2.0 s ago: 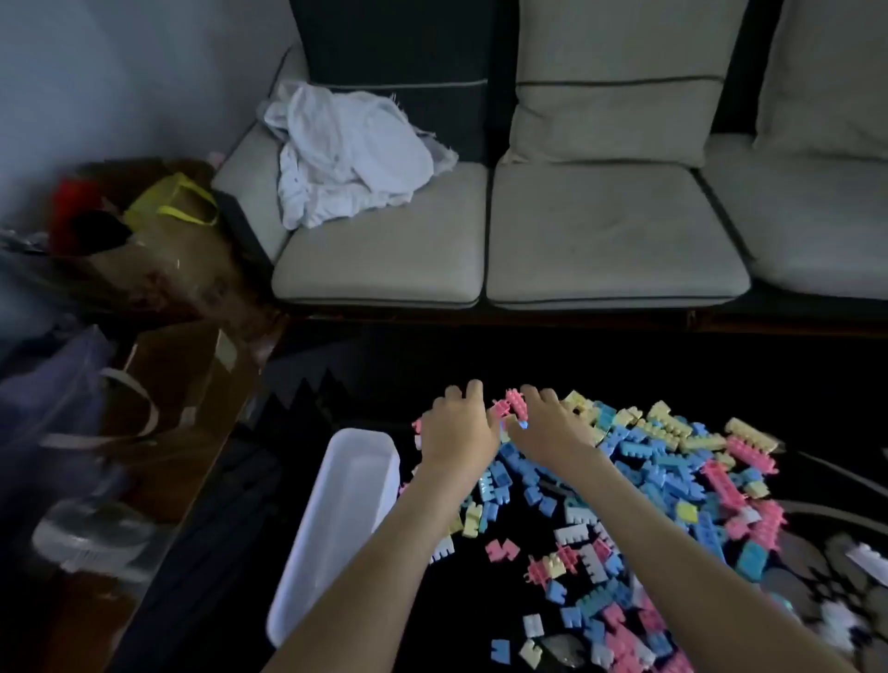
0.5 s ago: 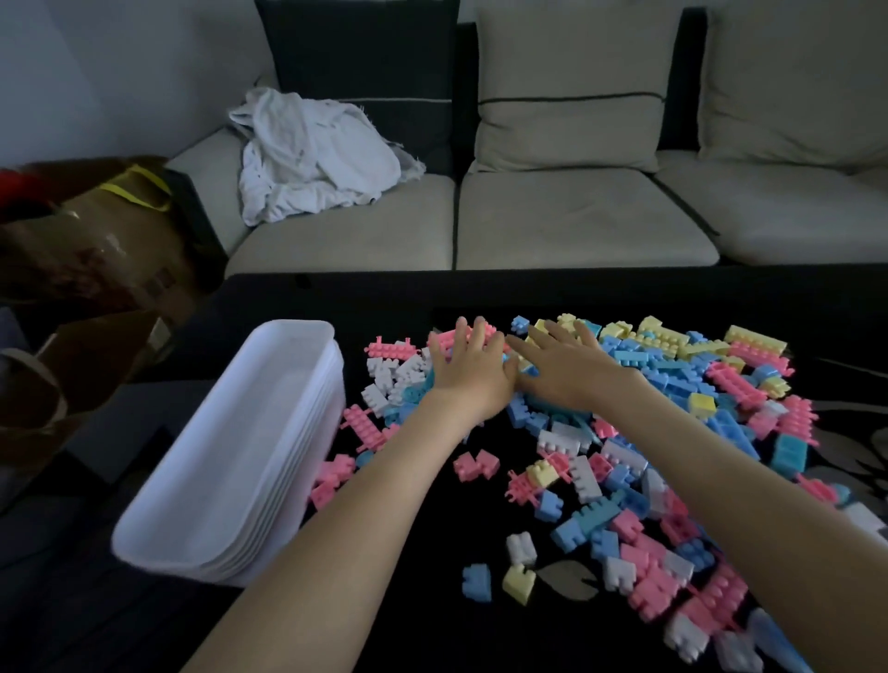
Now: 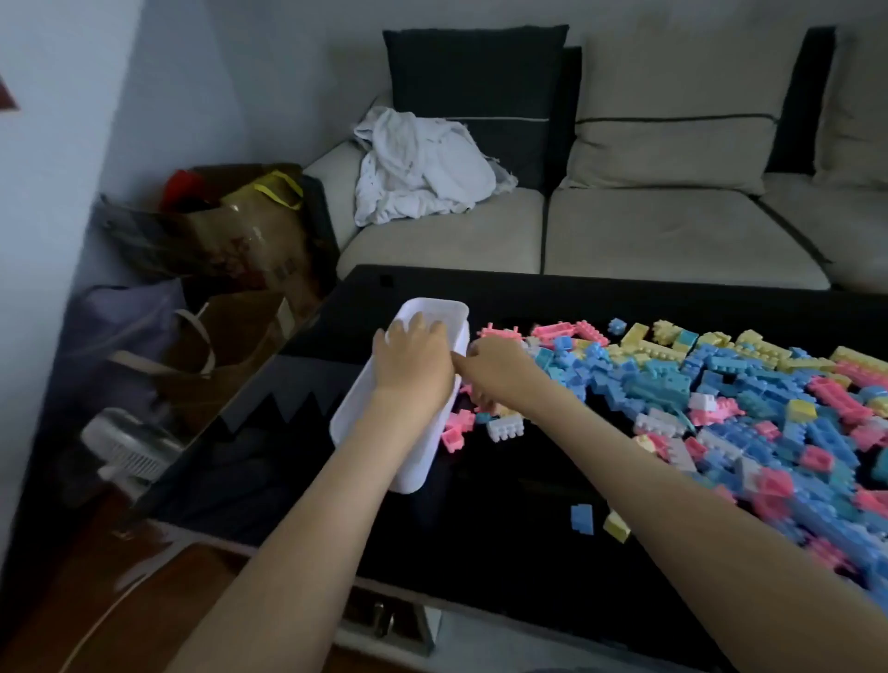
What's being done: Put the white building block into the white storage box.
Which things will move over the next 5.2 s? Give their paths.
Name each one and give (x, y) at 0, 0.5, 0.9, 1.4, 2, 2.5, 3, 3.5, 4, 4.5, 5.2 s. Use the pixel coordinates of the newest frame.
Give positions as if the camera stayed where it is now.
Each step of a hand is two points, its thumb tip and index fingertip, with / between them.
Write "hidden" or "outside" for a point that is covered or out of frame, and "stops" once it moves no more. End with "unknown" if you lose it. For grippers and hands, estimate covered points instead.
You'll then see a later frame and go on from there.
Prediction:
white storage box: (402, 389) (350, 381) (399, 316) (470, 366) (389, 454) (411, 448) (424, 454) (417, 458) stops
stack of white storage boxes: (405, 423) (351, 417) (369, 438) (356, 401) (291, 385) stops
long white building block: (505, 427) (505, 427) (505, 427) hidden hidden (515, 422) (469, 441) (410, 464) stops
white building block: hidden hidden hidden hidden hidden hidden hidden hidden hidden (493, 347) (409, 455)
left hand: (435, 353)/(433, 325) (346, 389)/(333, 360) (352, 348)/(362, 296) (404, 385)/(404, 398) (358, 387)/(365, 350) (469, 393)/(438, 420) (401, 375)/(407, 351) (474, 337)/(483, 325) (489, 377)/(485, 369) (491, 355)/(488, 346) (427, 343)/(430, 348)
right hand: (447, 354)/(471, 384) (381, 374)/(379, 381) (454, 317)/(450, 331) (524, 359)/(528, 371) (438, 403)/(439, 431) (520, 429)/(513, 387) (445, 395)/(440, 366) (511, 350)/(495, 331) (509, 368)/(504, 369) (511, 387)/(508, 381) (446, 354)/(438, 356)

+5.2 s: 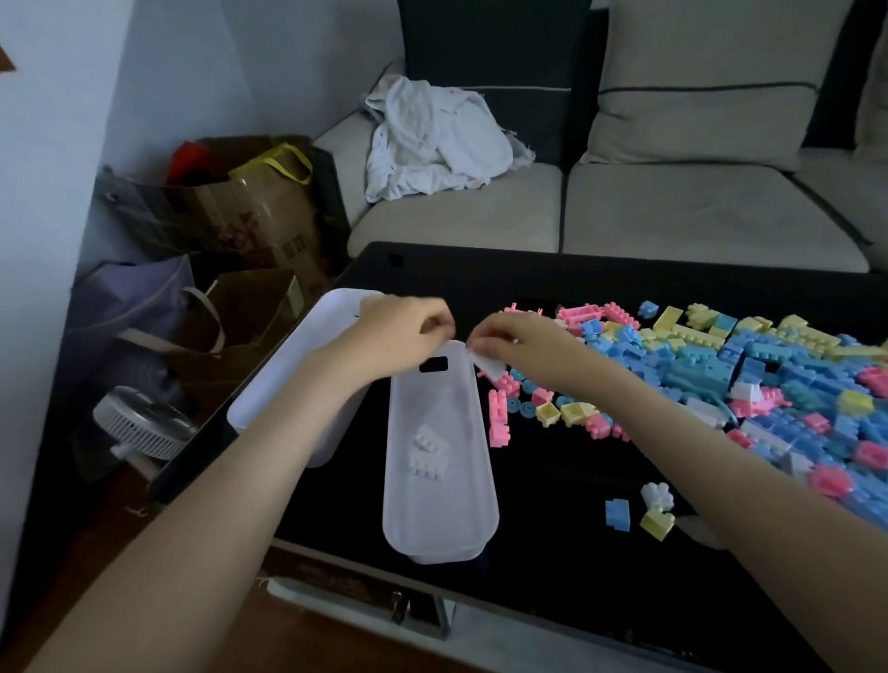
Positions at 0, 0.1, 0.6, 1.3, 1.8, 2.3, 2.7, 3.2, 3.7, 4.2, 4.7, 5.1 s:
white building block: (488, 365) (484, 378) (529, 393) (529, 393) (529, 393) (529, 393) (529, 393) (529, 393) (530, 397) (578, 334) (553, 347) (534, 337)
white building block: hidden hidden (561, 350) (538, 315) (445, 420) stops
small white building block: hidden hidden hidden (517, 333) (517, 333) (527, 336) (527, 347) (472, 326) (444, 439) stops
small white building block: hidden hidden hidden hidden hidden (564, 352) (580, 328) (511, 326) (459, 493) stops
left hand: (453, 325)/(455, 331) (451, 311)/(462, 317) (539, 367)/(524, 350) (473, 347)/(464, 335) (466, 318)/(474, 315) (533, 339)/(524, 322) (528, 348)/(530, 334) (481, 323)/(476, 314) (457, 355)/(475, 342) (525, 352)/(527, 351) (529, 336)/(524, 337) (471, 341)/(470, 342)
right hand: (473, 337)/(462, 340) (479, 328)/(468, 329) (560, 354)/(553, 332) (527, 329)/(528, 298) (541, 336)/(530, 323) (560, 355)/(559, 350) (576, 334)/(579, 331) (505, 332)/(505, 328) (508, 375)/(515, 359) (572, 338)/(568, 325) (553, 347)/(547, 343) (526, 336)/(526, 326)

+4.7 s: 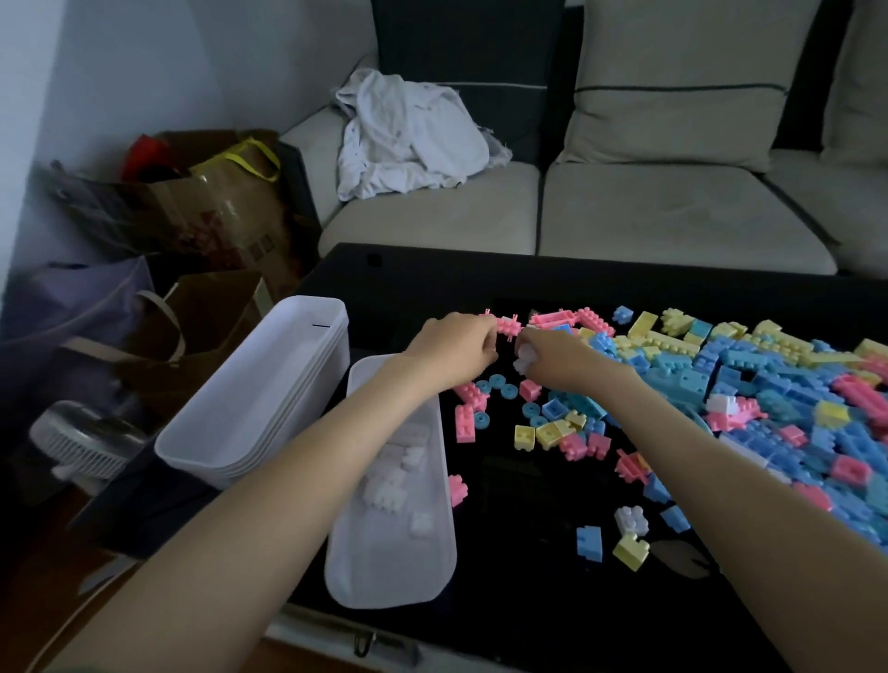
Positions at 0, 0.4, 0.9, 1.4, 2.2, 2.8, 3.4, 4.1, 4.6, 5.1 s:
white storage box: (393, 486) (393, 486) (380, 508) (382, 492) stops
white building block: (526, 355) (504, 348) (410, 432) hidden hidden hidden hidden hidden hidden hidden
small white building block: hidden hidden (532, 335) (532, 335) (512, 328) (416, 354) hidden hidden hidden hidden
small white building block: hidden hidden hidden hidden (510, 360) (452, 407) hidden hidden hidden hidden
white building block: hidden hidden hidden hidden hidden hidden hidden (695, 454) (723, 412) (687, 387)
left hand: (498, 347)/(493, 348) (433, 355)/(433, 355) (370, 390)/(392, 391) (483, 311)/(508, 294) (507, 332)/(517, 320) (420, 361)/(412, 358) (548, 402)/(574, 382) (673, 425)/(653, 406) (668, 412)/(661, 411) (640, 385)/(623, 383)
right hand: (525, 357)/(519, 351) (495, 347)/(495, 336) (397, 448)/(378, 403) (554, 332)/(548, 309) (510, 357)/(508, 334) (438, 411)/(438, 394) (624, 426)/(599, 405) (697, 454)/(686, 430) (736, 419)/(723, 384) (710, 380)/(710, 330)

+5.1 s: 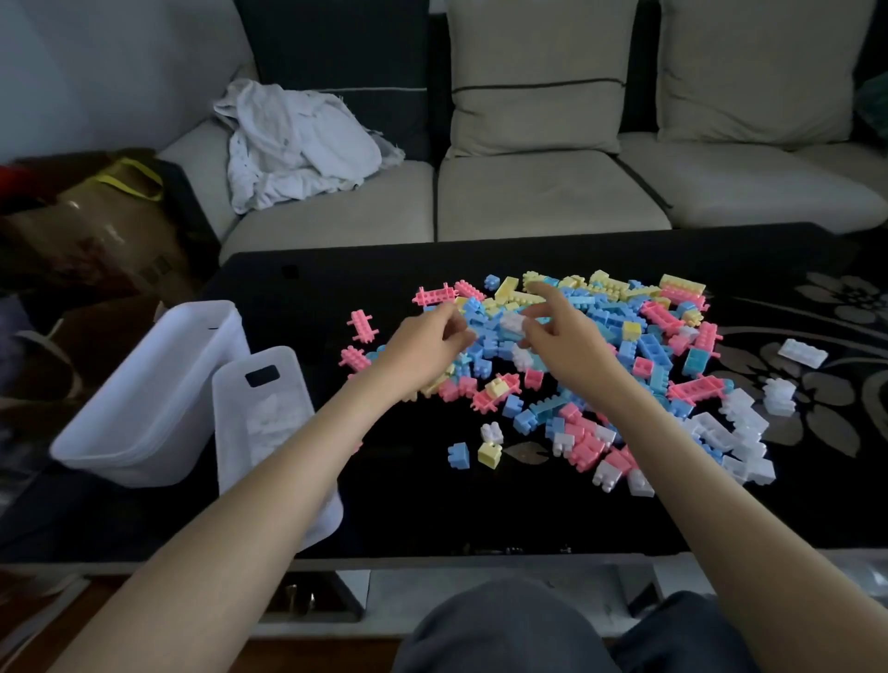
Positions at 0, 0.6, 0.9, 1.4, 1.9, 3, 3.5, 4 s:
small white building block: (491, 433) (491, 433) (491, 433) (468, 402) (444, 370) hidden hidden hidden
left hand: (478, 327)/(470, 329) (285, 380)/(276, 401) (411, 359)/(420, 363) (509, 432)/(490, 420) (447, 371)/(438, 368) (566, 437)/(582, 413) (553, 432)/(552, 419) (620, 426)/(613, 429)
right hand: (525, 314)/(524, 277) (306, 407)/(298, 359) (510, 352)/(502, 340) (528, 359)/(513, 351) (464, 337)/(459, 316) (601, 483)/(623, 457) (582, 442)/(582, 416) (704, 394)/(706, 401)

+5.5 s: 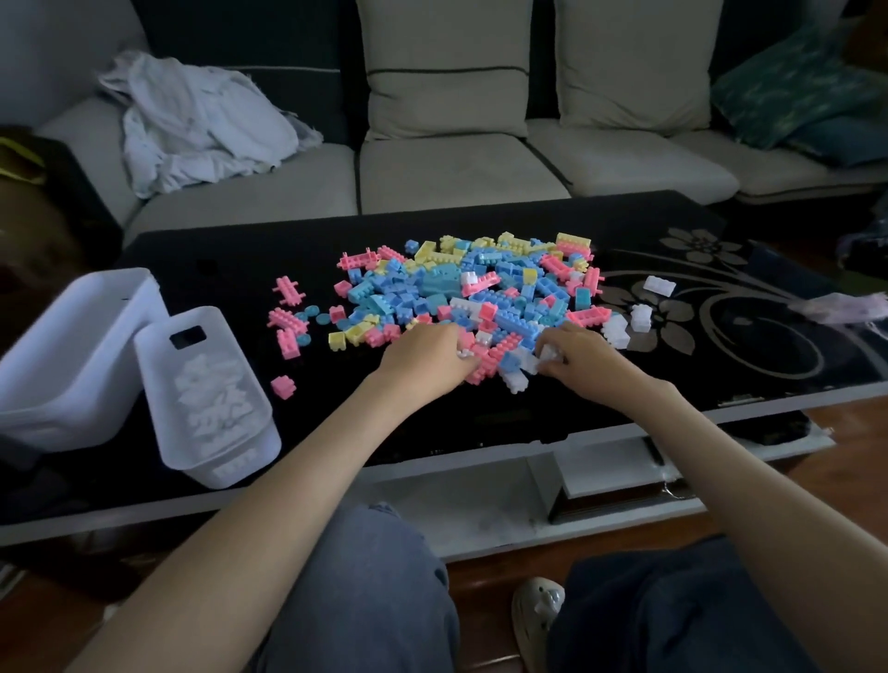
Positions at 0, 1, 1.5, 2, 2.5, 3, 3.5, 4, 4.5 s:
bunch of white building blocks: hidden hidden (539, 380) (532, 358) (512, 354) (473, 311) (217, 356) hidden hidden
left hand: (478, 351)/(453, 358) (231, 334)/(238, 316) (530, 375)/(524, 342) (498, 358)/(504, 356) (483, 361)/(484, 361) (453, 335)/(454, 310) (196, 355)/(202, 343) (383, 313)/(399, 293) (470, 335)/(480, 334)
right hand: (536, 364)/(536, 355) (315, 354)/(295, 309) (547, 383)/(535, 353) (530, 359)/(532, 353) (510, 355)/(516, 353) (477, 308)/(479, 302) (207, 368)/(210, 345) (460, 323)/(434, 296) (552, 362)/(552, 343)

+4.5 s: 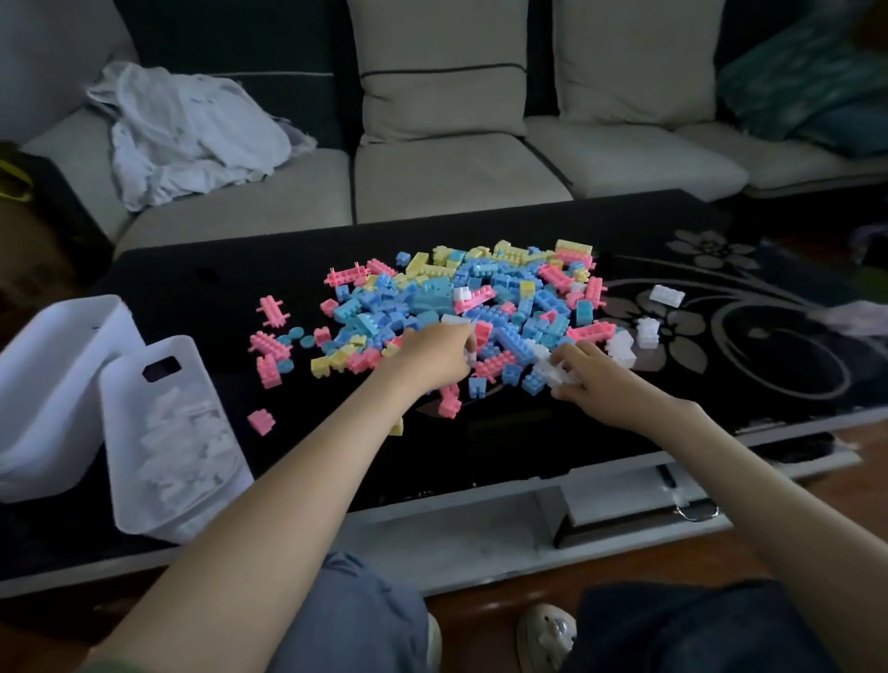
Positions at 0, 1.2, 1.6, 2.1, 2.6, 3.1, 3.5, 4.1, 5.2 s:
bunch of white building blocks: (555, 372) (445, 321) (267, 343) (168, 414) hidden hidden hidden hidden hidden
left hand: (460, 358)/(471, 356) (412, 309)/(428, 306) (224, 324)/(240, 359) (168, 391)/(158, 386) (146, 383)/(180, 397) (379, 316)/(396, 306) (457, 341)/(461, 334) (476, 337)/(467, 328) (158, 418)/(157, 424)
right hand: (550, 386)/(550, 364) (447, 327)/(445, 318) (251, 348)/(238, 336) (184, 430)/(165, 388) (161, 420)/(152, 394) (496, 326)/(473, 316) (527, 378)/(518, 347) (524, 363)/(516, 347) (141, 431)/(155, 395)

